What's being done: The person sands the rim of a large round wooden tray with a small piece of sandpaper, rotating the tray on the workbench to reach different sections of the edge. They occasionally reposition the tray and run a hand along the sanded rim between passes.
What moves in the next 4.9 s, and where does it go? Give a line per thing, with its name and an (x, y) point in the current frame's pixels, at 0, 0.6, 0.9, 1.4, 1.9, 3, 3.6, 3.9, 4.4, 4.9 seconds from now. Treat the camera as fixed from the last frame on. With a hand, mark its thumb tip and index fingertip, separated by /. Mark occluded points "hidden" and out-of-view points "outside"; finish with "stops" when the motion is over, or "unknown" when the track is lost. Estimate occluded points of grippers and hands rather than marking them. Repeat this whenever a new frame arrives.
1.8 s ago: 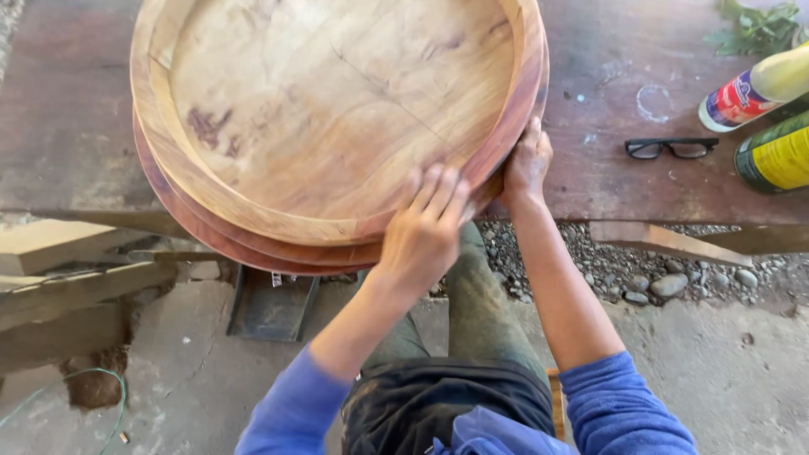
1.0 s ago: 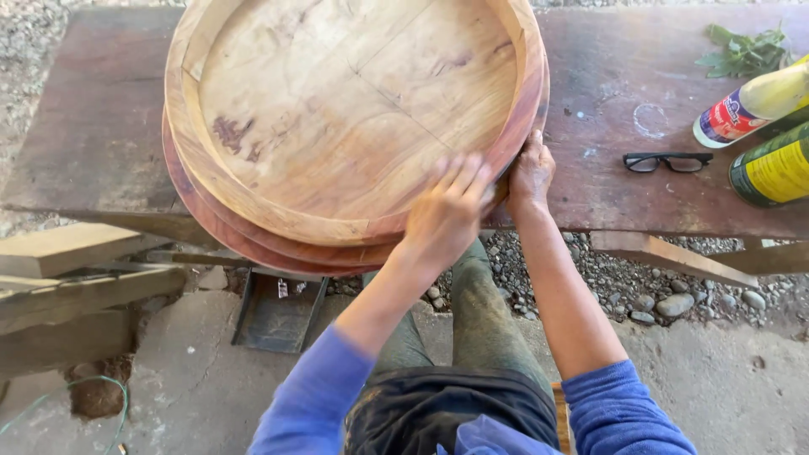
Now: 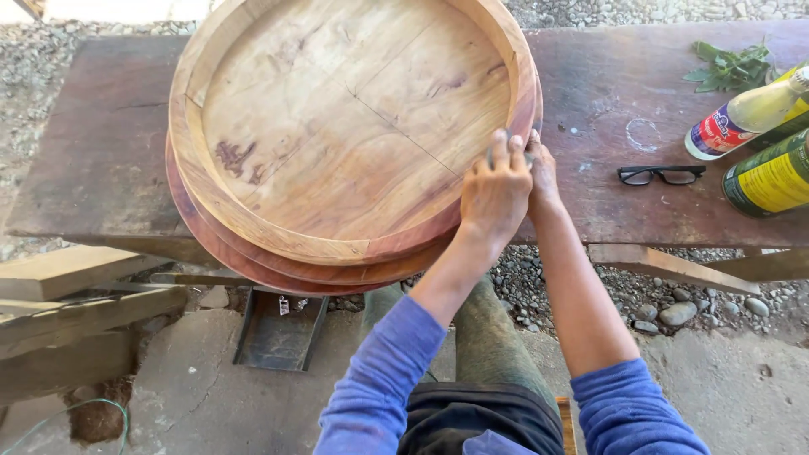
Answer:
large round wooden tray with raised rim: (355, 111) (365, 127) (355, 152) (323, 179) (317, 175) (301, 145) (294, 150) (303, 143) stops
small gray piece of sandpaper: (521, 154) (514, 191) (482, 237) (374, 284) (266, 329) (164, 220) (408, 271) (353, 279) (380, 290) (394, 285)
left hand: (518, 169)/(512, 139) (514, 203)/(506, 169) (472, 255)/(478, 215) (332, 334)/(329, 305) (269, 356)/(253, 328) (167, 238)/(158, 217) (386, 274)/(397, 250) (353, 283)/(358, 258) (370, 296)/(384, 266) (384, 291)/(392, 264)
right hand: (538, 129)/(511, 135) (541, 156)/(522, 180) (525, 206)/(504, 226) (465, 292)/(454, 297) (508, 163)/(514, 135) (394, 217)/(404, 230) (423, 199)/(427, 197) (443, 173)/(435, 168) (442, 176)/(441, 173) (441, 175)/(440, 172)

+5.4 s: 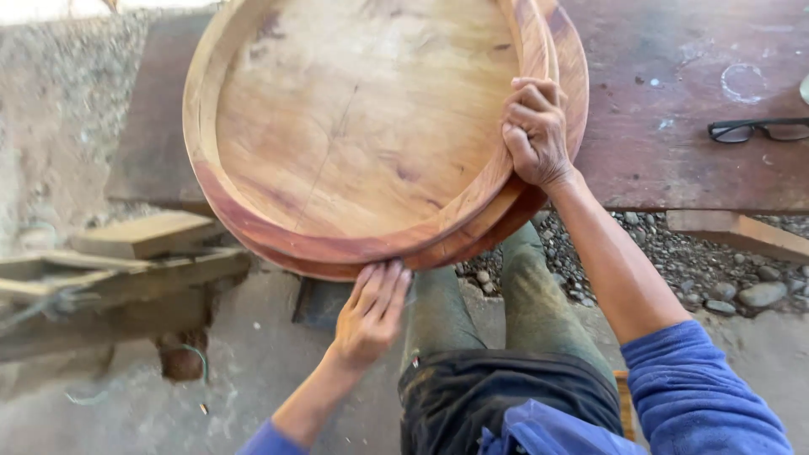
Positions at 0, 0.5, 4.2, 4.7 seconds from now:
left hand: (398, 293)/(411, 266) (392, 290)/(400, 266) (493, 181)/(493, 156) (527, 139)/(527, 121)
right hand: (506, 129)/(503, 127) (539, 261)/(534, 226) (599, 363)/(562, 373) (557, 118)/(578, 84)

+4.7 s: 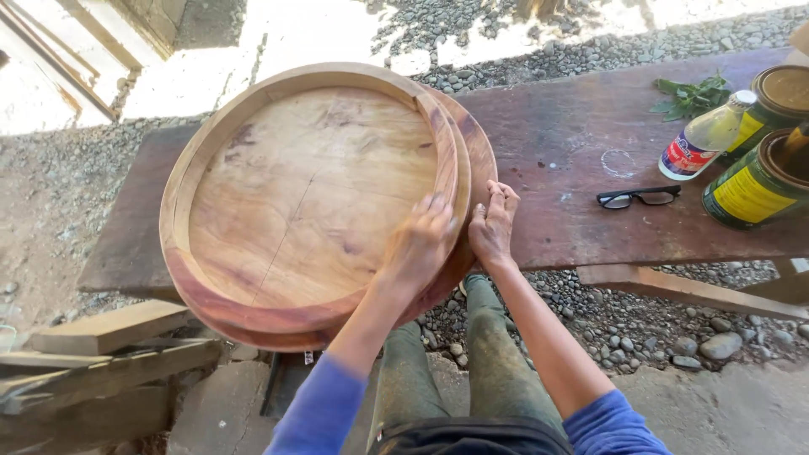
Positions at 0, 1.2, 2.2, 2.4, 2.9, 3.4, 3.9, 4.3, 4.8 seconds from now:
small gray piece of sandpaper: hidden (430, 252) (454, 267) (459, 271) (518, 241) (473, 209) (481, 225) hidden hidden
left hand: (448, 226)/(447, 211) (452, 266)/(454, 245) (471, 255)/(468, 236) (450, 265)/(458, 259) (366, 264)/(363, 249) (301, 282)/(298, 280) (301, 285)/(299, 284) (301, 281)/(297, 278) (300, 281)/(299, 277)
right hand: (480, 206)/(492, 179) (493, 198)/(502, 181) (512, 250)/(516, 234) (493, 293)/(492, 260) (502, 227)/(498, 215) (466, 221)/(466, 203) (463, 236)/(463, 209) (467, 210)/(466, 186) (469, 201)/(470, 178)

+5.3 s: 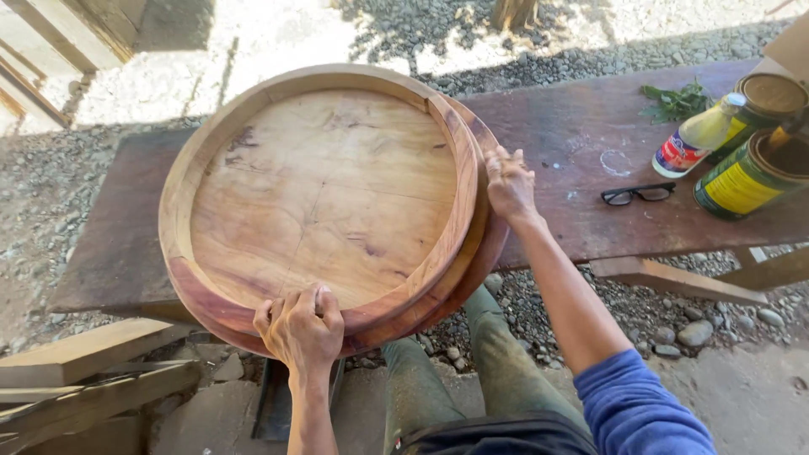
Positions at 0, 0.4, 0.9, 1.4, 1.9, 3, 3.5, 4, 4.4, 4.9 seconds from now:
large round wooden tray with raised rim: (321, 202) (320, 204) (323, 203) (325, 202) (332, 203) (338, 225) (337, 225) (333, 228) (332, 222) (331, 218)
small gray piece of sandpaper: hidden (485, 235) (490, 225) (490, 225) (481, 253) (536, 239) (499, 195) (492, 182) (493, 186) (490, 179)
left hand: (320, 291)/(317, 289) (322, 294)/(318, 291) (325, 295)/(320, 293) (327, 290)/(323, 292) (431, 266)/(412, 271) (465, 287)/(431, 287) (470, 289)/(437, 288) stops
right hand: (488, 168)/(484, 158) (472, 243)/(478, 217) (481, 216)/(483, 191) (478, 226)/(479, 200) (468, 257)/(469, 228) (535, 255)/(539, 232) (502, 206)/(497, 187) (498, 191)/(495, 183) (500, 199)/(494, 182) (495, 194)/(489, 177)

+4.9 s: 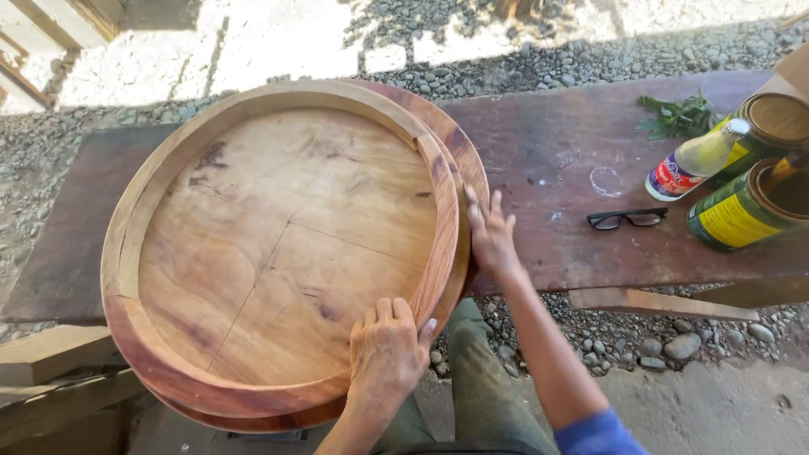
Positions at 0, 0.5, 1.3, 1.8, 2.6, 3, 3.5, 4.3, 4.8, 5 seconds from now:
small gray piece of sandpaper: (469, 197) hidden hidden hidden (468, 224) hidden hidden hidden (476, 233) (473, 191)
left hand: (433, 328)/(403, 325) (436, 331)/(405, 329) (437, 329)/(406, 330) (439, 326)/(407, 328) (440, 331)/(407, 332) (438, 328)/(404, 332) (440, 324)/(406, 327) (443, 328)/(408, 332) (445, 320)/(408, 324) (448, 318)/(410, 322)
right hand: (473, 214)/(469, 194) (465, 218)/(460, 193) (466, 199)/(459, 179) (460, 173)/(449, 159) (477, 235)/(470, 213) (472, 222)/(465, 199) (467, 206)/(462, 185) (471, 228)/(463, 205) (474, 241)/(472, 215) (472, 202)/(471, 183)

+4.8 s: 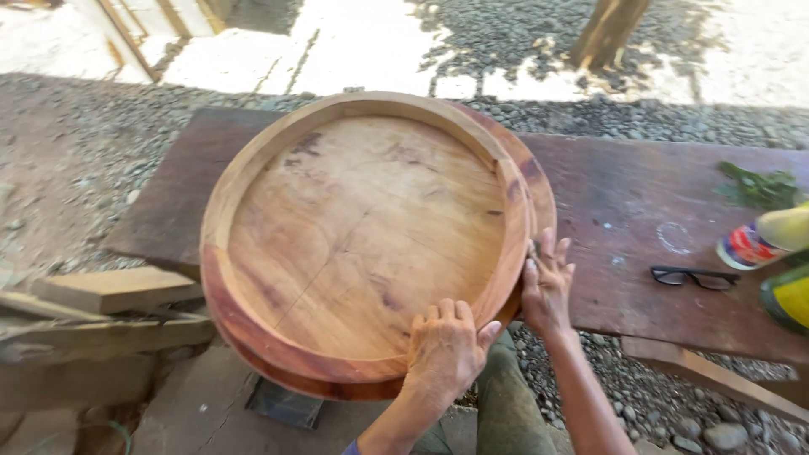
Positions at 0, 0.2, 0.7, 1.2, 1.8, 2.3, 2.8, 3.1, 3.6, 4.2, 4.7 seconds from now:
large round wooden tray with raised rim: (367, 238) (368, 238) (375, 234) (378, 234) (377, 232) (377, 227) (378, 229) (377, 232) (374, 232) (368, 221) (364, 220)
small gray piece of sandpaper: (535, 252) (539, 211) (545, 239) (543, 250) hidden hidden hidden hidden hidden (502, 164) (504, 254)
left hand: (499, 324)/(460, 321) (503, 323)/(463, 320) (504, 320)/(467, 311) (508, 317)/(468, 308) (372, 299)/(357, 310) (374, 300)/(354, 317) (373, 302)/(353, 318) (371, 303)/(354, 315) (371, 303)/(356, 323) (369, 304)/(353, 311) (367, 304)/(351, 309)
right hand: (532, 259)/(534, 234) (536, 222)/(538, 203) (540, 240)/(551, 219) (538, 253)/(548, 232) (546, 227)/(541, 207) (548, 229)/(543, 207) (546, 239)/(541, 218) (547, 239)/(541, 217) (545, 253)/(545, 227) (510, 180)/(508, 163) (504, 266)/(492, 248)

